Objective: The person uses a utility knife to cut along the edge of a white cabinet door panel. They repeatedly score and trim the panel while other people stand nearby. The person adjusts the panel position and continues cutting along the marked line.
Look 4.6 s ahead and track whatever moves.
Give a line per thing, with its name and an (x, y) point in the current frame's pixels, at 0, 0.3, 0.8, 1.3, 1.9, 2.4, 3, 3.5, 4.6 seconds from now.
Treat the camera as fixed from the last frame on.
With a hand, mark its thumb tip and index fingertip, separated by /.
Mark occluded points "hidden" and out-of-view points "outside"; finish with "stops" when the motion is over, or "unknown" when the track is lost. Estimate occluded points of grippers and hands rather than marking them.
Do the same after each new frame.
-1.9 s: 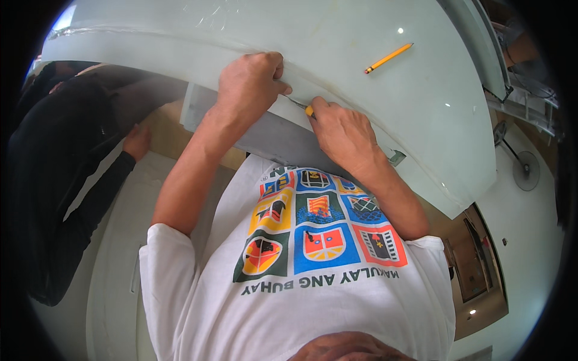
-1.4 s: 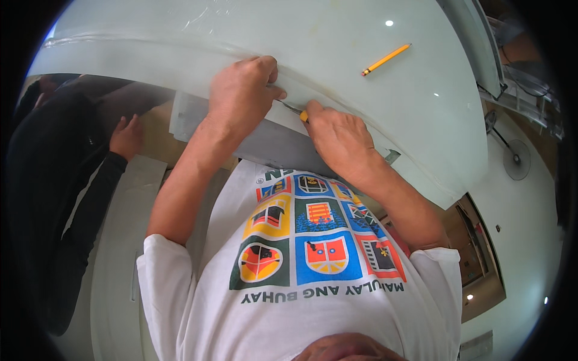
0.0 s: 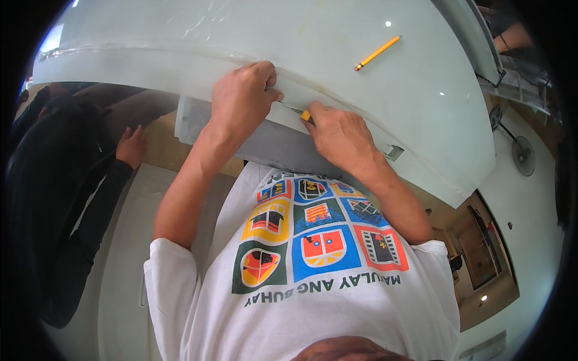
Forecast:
yellow and black utility knife: (307, 116) (311, 115) (310, 114) (302, 112) (299, 100) (309, 90) (311, 105) (315, 108) (310, 110)
left hand: (277, 95)/(264, 86) (275, 94)/(262, 87) (274, 95)/(262, 86) (275, 93)/(260, 87) (278, 87)/(264, 74) (280, 83)/(266, 71) (280, 85)/(266, 73) (283, 88)/(271, 76) (288, 92)/(272, 77)
right hand: (308, 123)/(319, 119) (310, 122)/(322, 118) (312, 121)/(321, 118) (312, 118)/(317, 117) (307, 105)/(312, 103) (309, 100)/(321, 98) (310, 112)/(322, 109) (319, 115)/(326, 113) (318, 117)/(326, 115)

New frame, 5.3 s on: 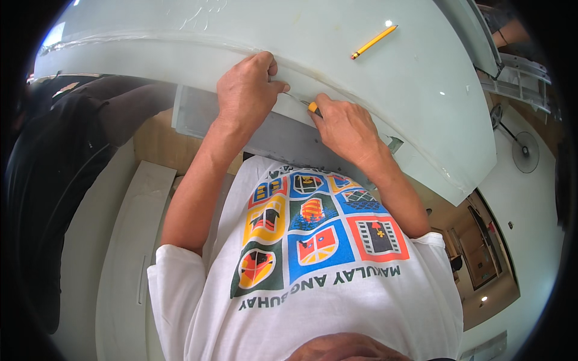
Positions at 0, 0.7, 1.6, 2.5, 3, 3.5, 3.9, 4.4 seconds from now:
yellow and black utility knife: (314, 108) (308, 104) (321, 109) (313, 111) (304, 107) (305, 108) (311, 109) (324, 115)

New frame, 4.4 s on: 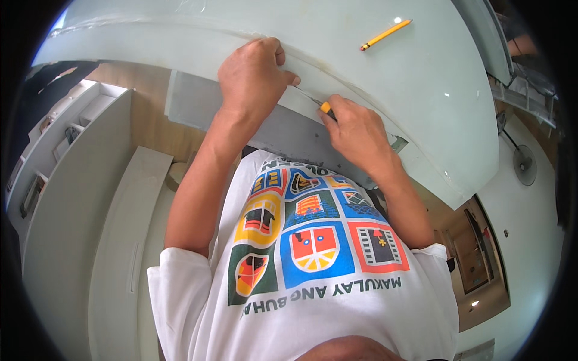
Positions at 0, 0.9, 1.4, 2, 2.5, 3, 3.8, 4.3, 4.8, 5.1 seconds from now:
yellow and black utility knife: (327, 108) (327, 112) (319, 97) (332, 98) (320, 103) (322, 105) (312, 101) (302, 99) (352, 112) (339, 105)
left hand: (291, 84)/(273, 69) (292, 85)/(278, 71) (299, 80)/(281, 64) (287, 80)/(265, 68) (291, 81)/(267, 70) (292, 83)/(270, 71) (291, 83)/(270, 68) (286, 83)/(261, 72) (294, 83)/(270, 75) (294, 83)/(270, 74)
right hand: (324, 115)/(336, 112) (328, 120)/(339, 115) (322, 106)/(333, 105) (331, 109)/(345, 105) (320, 110)/(331, 108) (322, 112)/(333, 110) (318, 108)/(326, 107) (315, 109)/(317, 108) (352, 116)/(364, 116) (337, 112)/(348, 112)

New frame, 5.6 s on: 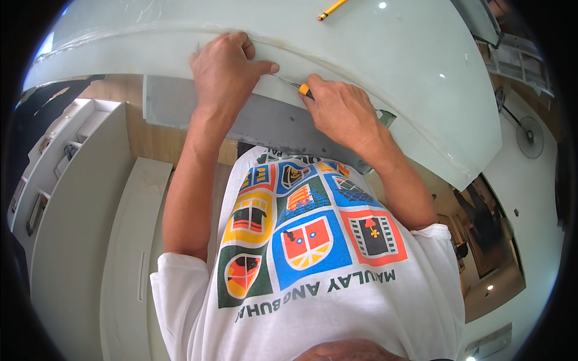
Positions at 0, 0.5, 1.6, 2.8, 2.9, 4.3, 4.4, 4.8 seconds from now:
yellow and black utility knife: (305, 90) (304, 90) (328, 90) (304, 96) (301, 94) (319, 95) stops
left hand: (273, 70)/(246, 64) (273, 69)/(248, 61) (281, 74)/(252, 73) (284, 76)/(258, 71) (284, 75)/(257, 71) (288, 75)/(264, 65) (288, 74)/(264, 65) (288, 71)/(265, 59)
right hand: (307, 97)/(318, 95) (306, 98)/(318, 96) (323, 95)/(336, 94) (314, 104)/(319, 101) (314, 103)/(319, 101) (319, 102)/(331, 100) stops

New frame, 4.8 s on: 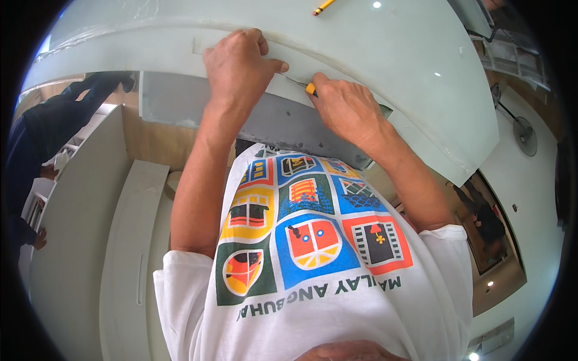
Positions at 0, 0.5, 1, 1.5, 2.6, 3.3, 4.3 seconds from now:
yellow and black utility knife: (312, 89) (303, 82) (294, 66) (339, 87) (314, 93) (302, 89) (321, 87)
left hand: (280, 66)/(258, 55) (282, 66)/(260, 51) (271, 54)/(249, 36) (279, 69)/(260, 60) (282, 73)/(261, 66) (281, 70)/(260, 59) (280, 70)/(256, 56)
right hand: (313, 96)/(326, 93) (306, 90)/(319, 88) (301, 78)/(312, 76) (330, 99)/(344, 97) (312, 100)/(324, 97) (310, 95)/(317, 94) (319, 96)/(331, 94)

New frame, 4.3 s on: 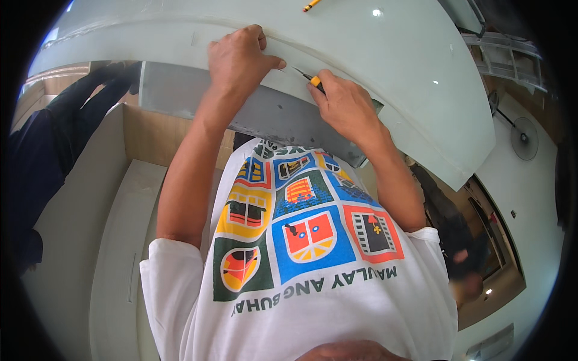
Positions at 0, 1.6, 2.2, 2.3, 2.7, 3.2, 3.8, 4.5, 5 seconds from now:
yellow and black utility knife: (317, 82) (298, 75) (317, 85) (315, 86) (312, 85) (308, 87) (304, 82) (350, 85) (317, 88)
right hand: (314, 90)/(326, 89) (301, 84)/(311, 83) (312, 91)/(325, 91) (310, 91)/(323, 91) (309, 90)/(322, 91) (310, 94)/(321, 92) (307, 88)/(316, 86) (342, 89)/(355, 88) (315, 93)/(326, 91)

